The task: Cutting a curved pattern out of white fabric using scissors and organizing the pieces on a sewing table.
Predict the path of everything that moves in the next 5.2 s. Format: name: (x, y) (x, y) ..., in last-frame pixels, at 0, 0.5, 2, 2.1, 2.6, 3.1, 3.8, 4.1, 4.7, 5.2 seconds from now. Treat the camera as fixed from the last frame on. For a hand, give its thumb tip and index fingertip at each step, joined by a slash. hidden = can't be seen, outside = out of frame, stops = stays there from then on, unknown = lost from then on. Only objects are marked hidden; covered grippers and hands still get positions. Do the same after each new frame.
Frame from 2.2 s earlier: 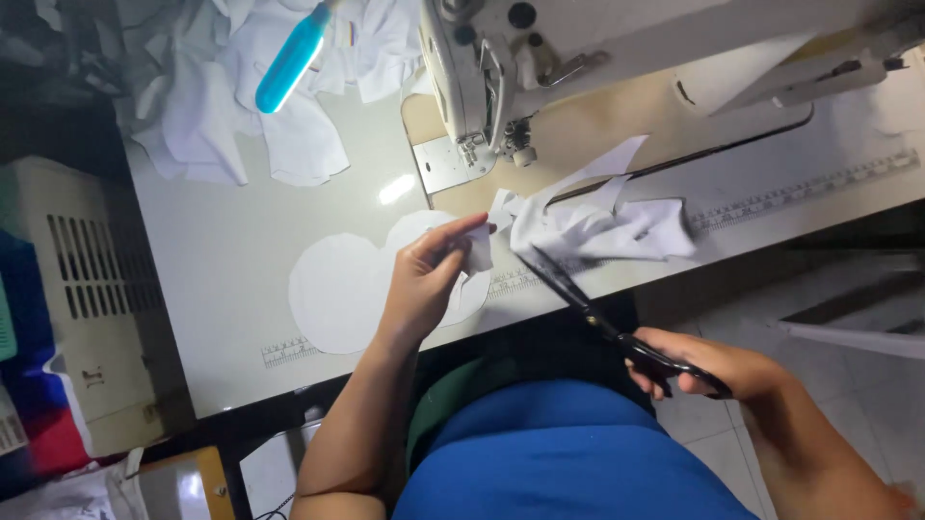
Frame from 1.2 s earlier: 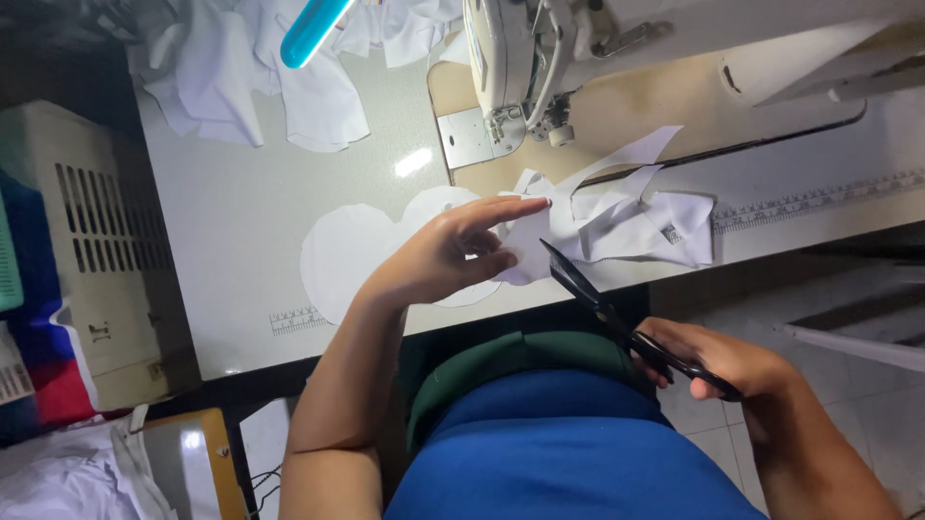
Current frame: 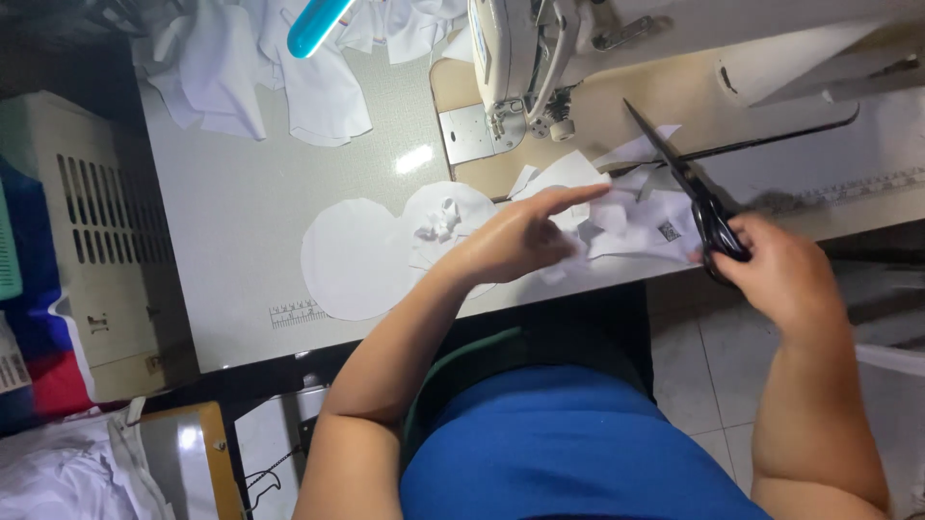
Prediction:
black tailor's scissors: (691, 185) (673, 136) stops
large white fabric remnant: (629, 224) (629, 224) (629, 224) (629, 224) (571, 226) (562, 230) (604, 227) (589, 214) (602, 223) (602, 223)
small white fabric scrap: (567, 248) (498, 237) (404, 222) (405, 223) hidden hidden hidden hidden hidden hidden
small white fabric scrap: hidden hidden hidden hidden hidden hidden hidden (580, 208) (528, 247) (491, 257)
left hand: (566, 251)/(604, 189) (500, 231)/(507, 193) (408, 248)/(385, 206) (411, 249)/(388, 208) (458, 267)/(432, 218) (475, 258)/(453, 205) (484, 240)/(487, 224) (555, 227)/(565, 207) (503, 255)/(501, 236) (467, 260)/(472, 252)
right hand: (707, 259)/(724, 238) (689, 201)/(704, 164) (412, 209)/(396, 189) (412, 209)/(397, 191) (541, 179)/(534, 170) (541, 203)/(536, 188) (679, 184)/(677, 172) (590, 225)/(599, 205) (552, 256)/(555, 238) (650, 184)/(649, 176)

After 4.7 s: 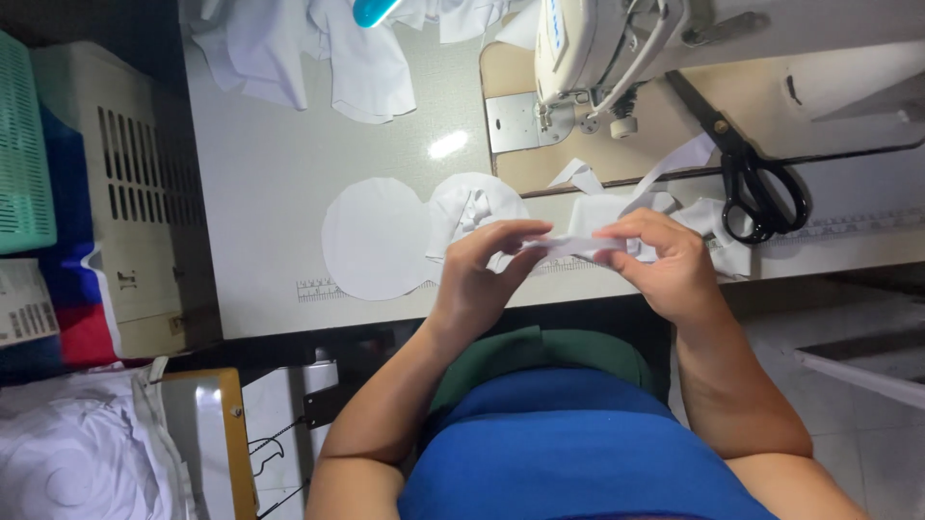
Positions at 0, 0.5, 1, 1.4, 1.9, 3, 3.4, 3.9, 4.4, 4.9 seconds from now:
black tailor's scissors: (730, 142) (730, 142) (745, 160) (670, 336) (626, 297) (714, 208) (724, 193) (721, 173) (724, 175) (731, 181)
large white fabric remnant: (679, 220) (679, 220) (679, 220) (679, 220) (679, 220) (679, 220) (679, 220) (679, 220) (662, 214) (636, 220)
small white fabric scrap: (572, 244) (535, 251) (580, 207) (566, 205) (573, 236) (483, 201) (464, 196) hidden hidden hidden
left hand: (548, 250)/(549, 231) (509, 252)/(516, 245) (577, 208)/(581, 205) (569, 189)/(572, 186) (577, 220)/(575, 212) (485, 187)/(488, 183) (444, 192)/(462, 182) (550, 224)/(554, 214) (561, 224)/(568, 219) (492, 209)/(517, 207)
right hand: (593, 256)/(600, 237) (704, 190)/(705, 182) (776, 234)/(788, 203) (764, 427)/(688, 391) (714, 378)/(643, 350) (710, 285)/(742, 254) (723, 268)/(756, 234) (742, 245)/(764, 206) (743, 246)/(763, 209) (753, 258)/(769, 225)

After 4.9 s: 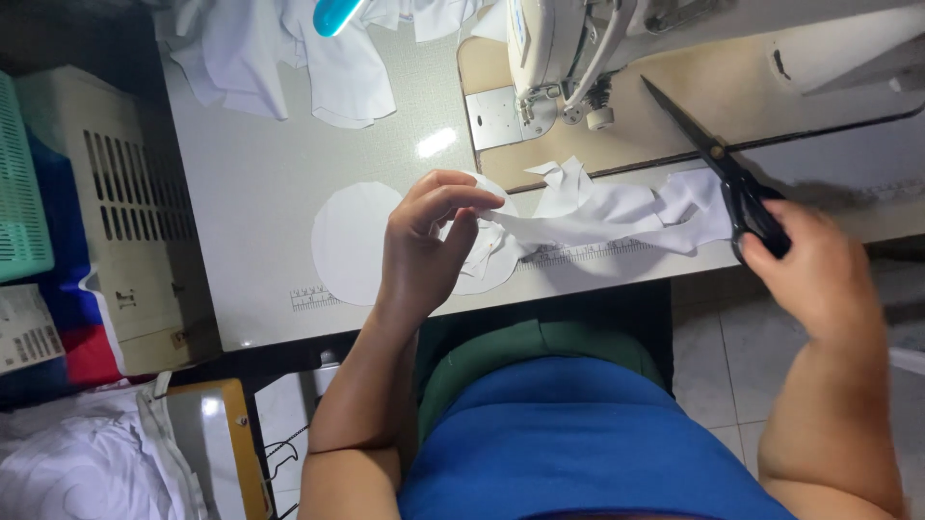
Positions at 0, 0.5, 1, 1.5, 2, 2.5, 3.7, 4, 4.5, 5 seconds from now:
black tailor's scissors: (723, 162) (682, 255) (730, 216) (715, 222) (690, 249) (703, 288) (642, 287) (637, 277) (665, 319) (622, 290)
large white fabric remnant: (614, 214) (631, 210) (609, 215) (609, 215) (615, 215) (651, 212) (658, 178) (656, 179) (651, 182) (647, 182)
left hand: (471, 210)/(495, 207) (527, 209)/(533, 200) (482, 220)/(512, 208) (464, 257)/(485, 234) (511, 245)/(509, 237) (593, 199)/(591, 201) (590, 243)/(602, 240) (579, 237)/(591, 240) (547, 192)/(547, 194) (557, 202)/(556, 197)
right hand: (749, 239)/(764, 205) (734, 340)/(750, 257) (785, 288)/(798, 240) (768, 292)/(767, 252) (751, 319)/(751, 273) (764, 354)/(750, 306) (721, 362)/(645, 328) (688, 348)/(662, 336) (772, 399)/(698, 379) (718, 362)/(623, 331)

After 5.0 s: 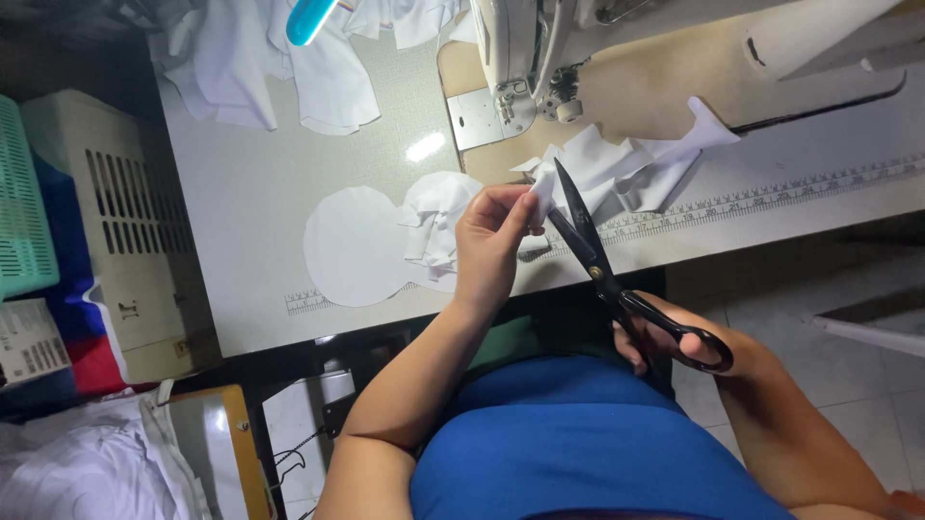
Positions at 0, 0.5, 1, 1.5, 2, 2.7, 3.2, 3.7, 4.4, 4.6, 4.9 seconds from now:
black tailor's scissors: (603, 280) (610, 276) (639, 255) (640, 252) (642, 250) (640, 251) (637, 251) (636, 253) (663, 254) stops
small white fabric scrap: (542, 195) (537, 212) (477, 201) (461, 238) (460, 260) (466, 269) (470, 272) hidden hidden hidden hidden
left hand: (533, 196)/(533, 192) (520, 205)/(518, 203) (465, 208)/(462, 191) (454, 247)/(464, 218) (466, 266)/(453, 268) (463, 268)/(452, 272) (468, 273)/(460, 273) (509, 219)/(501, 207) (491, 208)/(486, 203) (469, 230)/(468, 229) (473, 266)/(458, 267)
right hand: (695, 346)/(607, 321) (673, 356)/(633, 324) (673, 331)/(660, 311) (669, 329)/(666, 308) (668, 327)/(667, 305) (671, 331)/(664, 306) (665, 330)/(662, 306) (666, 333)/(662, 308) (700, 323)/(688, 301) stops

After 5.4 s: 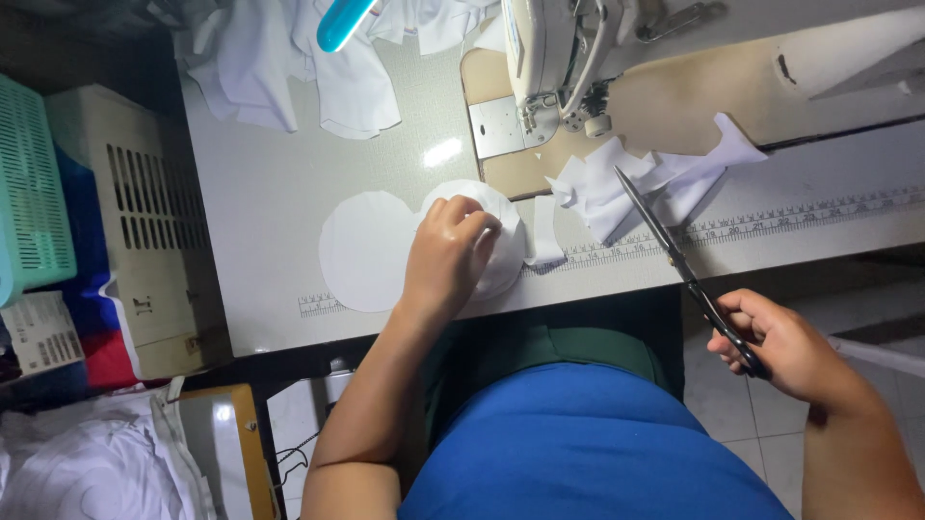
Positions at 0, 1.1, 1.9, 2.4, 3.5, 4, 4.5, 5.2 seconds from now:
black tailor's scissors: (684, 270) (677, 265) (679, 268) (687, 267) (685, 265) (681, 288) (660, 313) (642, 265)
large white fabric remnant: (653, 185) (653, 185) (653, 185) (653, 185) (653, 185) (653, 185) (667, 172) (648, 183)
short white fabric strip: (545, 234) (545, 234) (544, 230) (487, 257) (452, 245) hidden hidden hidden
small white fabric scrap: hidden hidden hidden hidden hidden hidden (567, 203) (446, 255)
left hand: (492, 230)/(490, 230) (494, 241)/(493, 229) (531, 247)/(517, 228) (479, 239)/(481, 234) (415, 240)/(417, 236) (564, 207)/(560, 178) (549, 205)/(546, 203) (446, 260)/(446, 260)
right hand: (731, 346)/(712, 315) (729, 346)/(711, 317) (725, 353)/(710, 323) (729, 350)/(717, 319) (719, 349)/(711, 322) (736, 359)/(717, 344) (729, 392)/(688, 371) (678, 340)/(661, 323)

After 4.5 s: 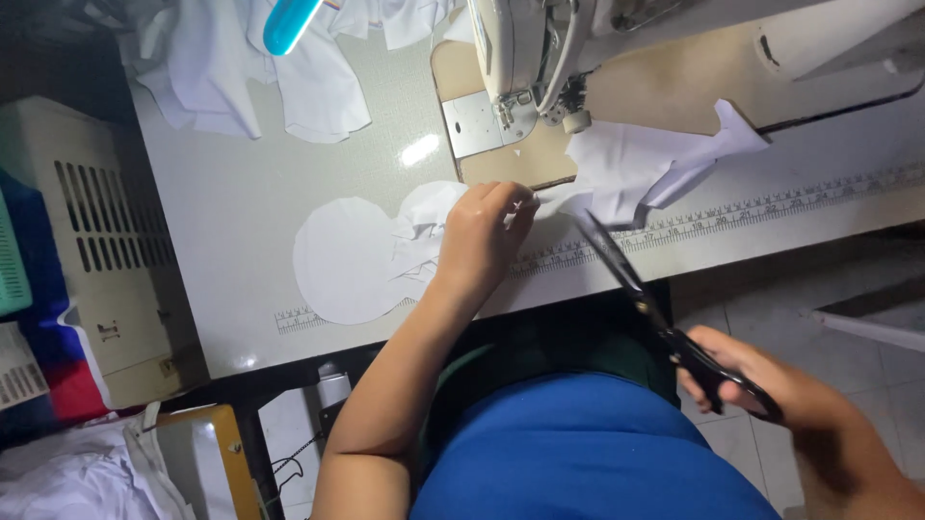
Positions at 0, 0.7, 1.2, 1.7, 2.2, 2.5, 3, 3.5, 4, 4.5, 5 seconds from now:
black tailor's scissors: (650, 312) (629, 262) (624, 263) (644, 270) (679, 282) (719, 262) (616, 306) (595, 296) (579, 279) (589, 263) (626, 259)
large white fabric remnant: (650, 166) (631, 177) (631, 177) (631, 177) (616, 174) (616, 168) (618, 167) (593, 180) (593, 181) (585, 187) (585, 187)
small white fabric scrap: (549, 204) (424, 268) (396, 276) hidden hidden hidden hidden hidden hidden hidden hidden
small white fabric scrap: hidden hidden hidden hidden hidden hidden hidden (522, 208) (522, 221) (469, 216) (450, 208)
left hand: (530, 207)/(527, 204) (424, 273)/(424, 273) (390, 263)/(370, 244) (526, 245)/(520, 238) (540, 205)/(537, 210) (522, 202)/(517, 207) (516, 213)/(527, 193) (505, 212)/(496, 186) (505, 229)/(493, 197) (458, 230)/(445, 203) (452, 216)/(444, 205)
right hand: (724, 392)/(680, 369) (670, 340)/(651, 321) (668, 347)/(656, 323) (692, 352)/(675, 332) (725, 368)/(704, 343) (743, 337)/(741, 332) (689, 381)/(641, 363) (668, 366)/(625, 357) (651, 347)/(609, 341) (627, 329)/(617, 313) (655, 333)/(649, 308)

